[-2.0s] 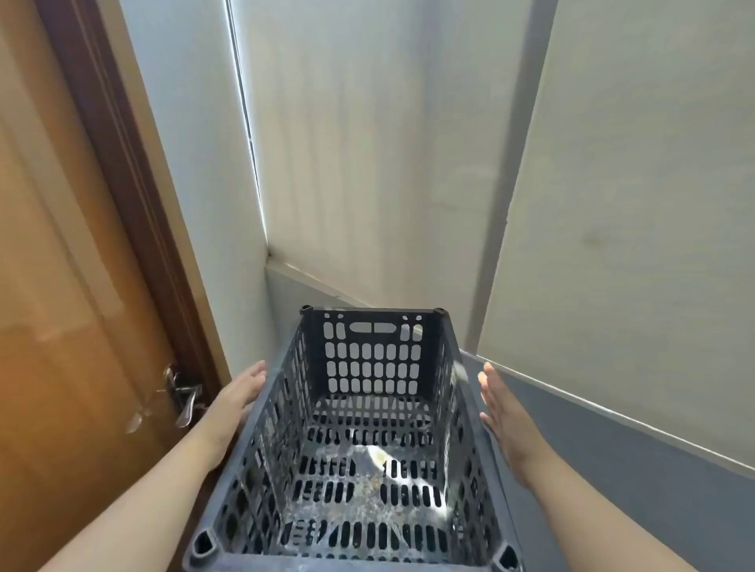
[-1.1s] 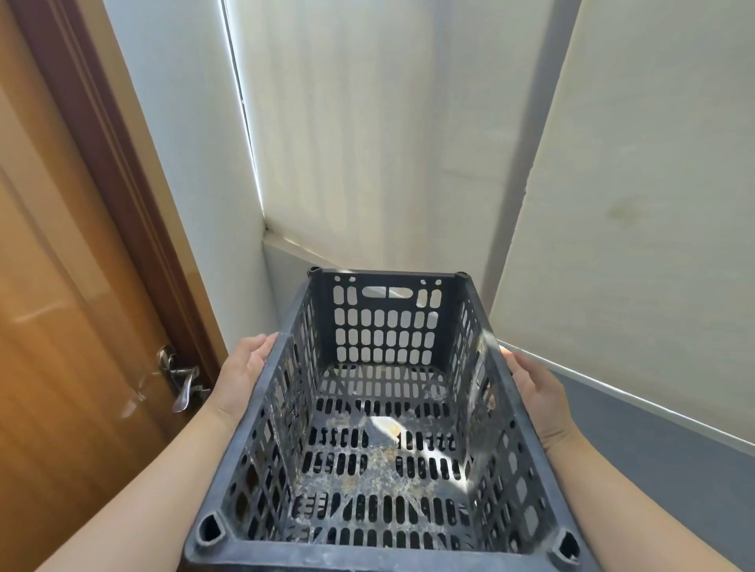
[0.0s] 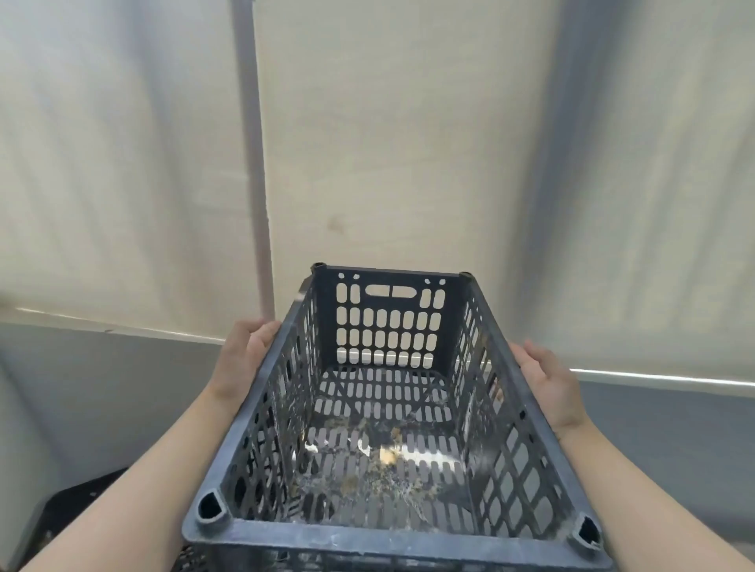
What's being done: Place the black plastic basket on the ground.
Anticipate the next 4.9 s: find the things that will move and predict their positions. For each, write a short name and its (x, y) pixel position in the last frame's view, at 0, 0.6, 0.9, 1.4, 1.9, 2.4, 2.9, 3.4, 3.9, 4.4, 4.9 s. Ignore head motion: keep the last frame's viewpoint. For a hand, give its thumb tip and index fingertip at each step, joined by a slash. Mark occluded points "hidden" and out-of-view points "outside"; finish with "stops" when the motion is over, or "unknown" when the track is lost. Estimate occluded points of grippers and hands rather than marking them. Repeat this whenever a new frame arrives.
black plastic basket with corner posts: (383, 430) (629, 485) (644, 511) (678, 546) (686, 544) outside outside outside outside outside outside
left hand: (270, 317)/(303, 330) (448, 365)/(448, 366) (454, 397)/(456, 381) (490, 435)/(500, 429) (523, 499)/(529, 490) outside/(470, 553) outside outside outside outside outside
right hand: (521, 340)/(474, 341) (716, 403)/(689, 402) (739, 433)/(700, 429) (715, 460)/(676, 447) (698, 502)/(665, 493) outside/(617, 568) outside outside outside outside outside

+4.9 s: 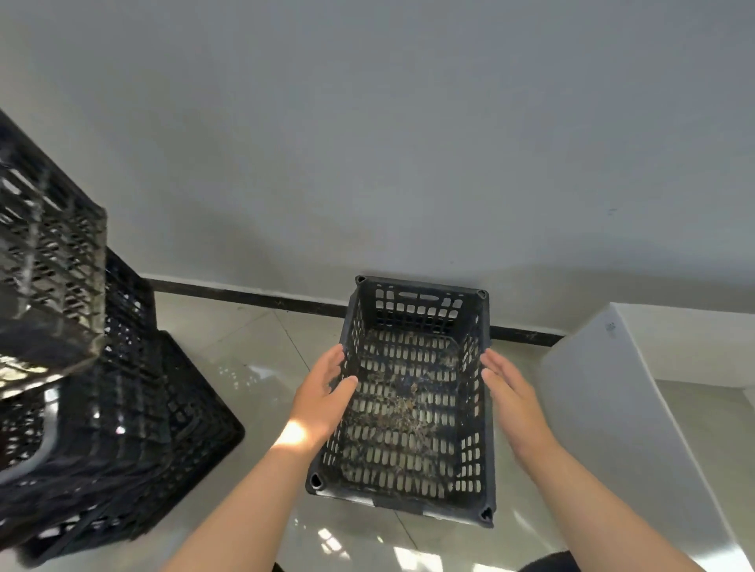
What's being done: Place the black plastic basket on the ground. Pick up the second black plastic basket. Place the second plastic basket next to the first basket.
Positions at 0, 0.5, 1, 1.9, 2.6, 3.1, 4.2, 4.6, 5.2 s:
black plastic basket with cracked rim: (41, 259) (41, 259) (41, 259) (41, 259) (41, 259) (41, 259) outside outside hidden
left hand: (353, 380)/(340, 346) (279, 179)/(268, 125) unknown
right hand: (485, 373)/(485, 352) (574, 124)/(542, 116) unknown

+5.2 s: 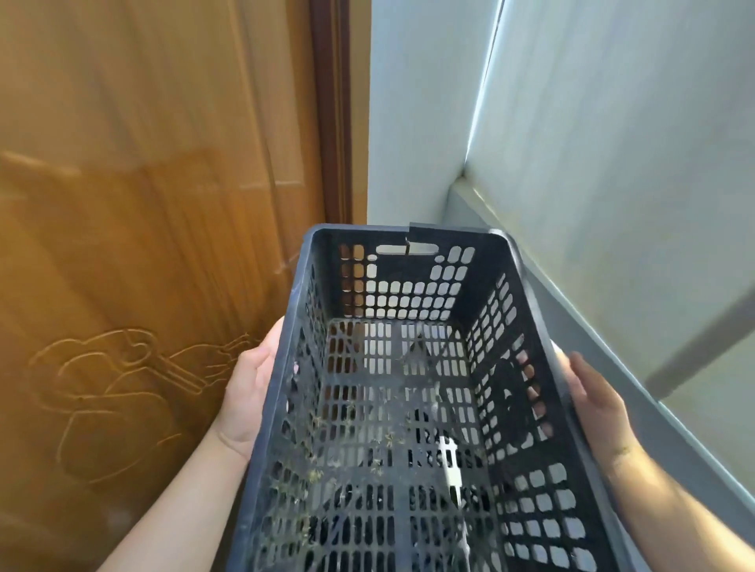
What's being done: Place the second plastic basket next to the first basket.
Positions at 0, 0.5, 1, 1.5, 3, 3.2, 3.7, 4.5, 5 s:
black plastic basket with cracked rim: (407, 413) (409, 476) outside hidden hidden outside outside outside outside
left hand: (276, 335)/(308, 316) (295, 326)/(339, 319) (421, 477)/(463, 472) unknown
right hand: (561, 352)/(514, 344) (643, 483)/(578, 450) outside unknown

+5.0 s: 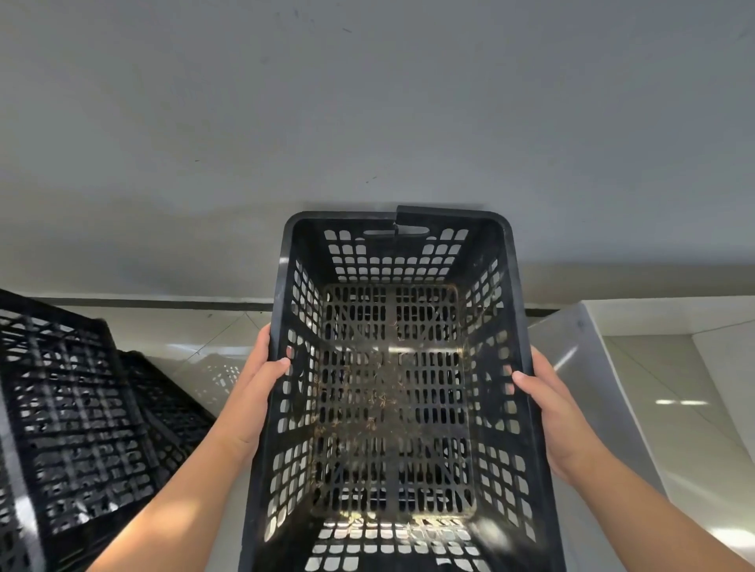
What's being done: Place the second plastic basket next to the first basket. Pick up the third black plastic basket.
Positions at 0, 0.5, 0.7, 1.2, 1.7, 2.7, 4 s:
black plastic basket with cracked rim: (398, 395) (401, 406) (403, 409) (404, 428) outside stops
left hand: (289, 357)/(295, 322) (295, 365)/(294, 328) (293, 365)/(300, 327) (292, 361)/(280, 319) (266, 370)/(266, 306) unknown
right hand: (515, 375)/(505, 342) (523, 383)/(508, 354) (519, 383)/(508, 354) (528, 371)/(532, 337) (563, 361)/(568, 304) unknown

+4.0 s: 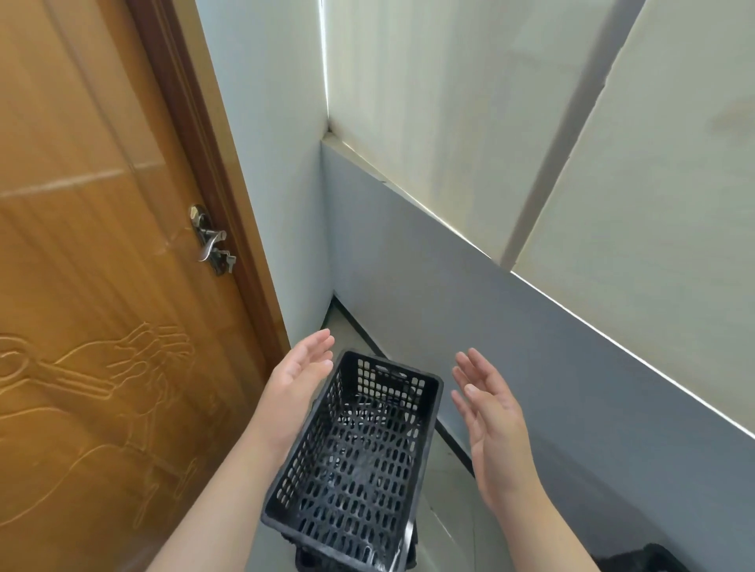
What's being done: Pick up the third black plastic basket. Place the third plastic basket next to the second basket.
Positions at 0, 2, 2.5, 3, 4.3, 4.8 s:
black plastic basket with rounded rim: (357, 460) hidden hidden (386, 386) (484, 383) (671, 571)

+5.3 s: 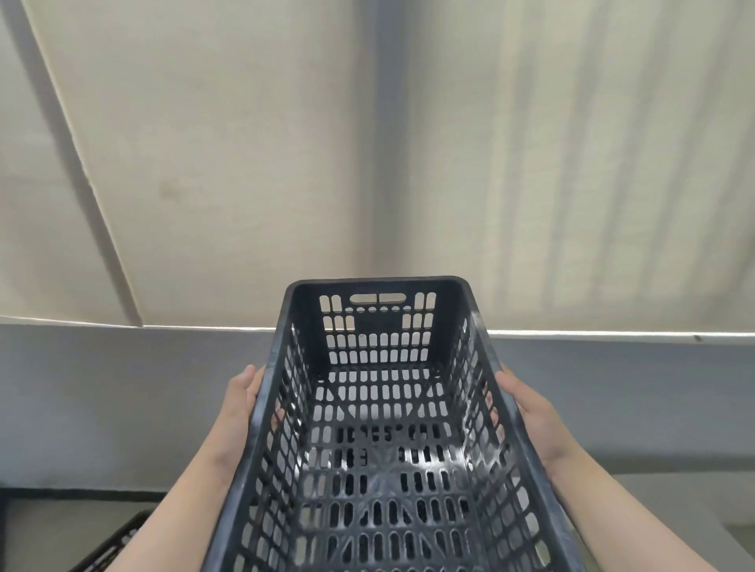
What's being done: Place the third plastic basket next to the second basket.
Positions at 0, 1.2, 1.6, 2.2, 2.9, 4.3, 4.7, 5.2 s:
black plastic basket with rounded rim: (383, 442) (398, 448) (397, 455) (394, 463) (394, 459) (396, 466) stops
left hand: (255, 367)/(292, 374) (310, 432)/(311, 426) unknown
right hand: (492, 373)/(469, 354) (481, 411)/(471, 397) unknown

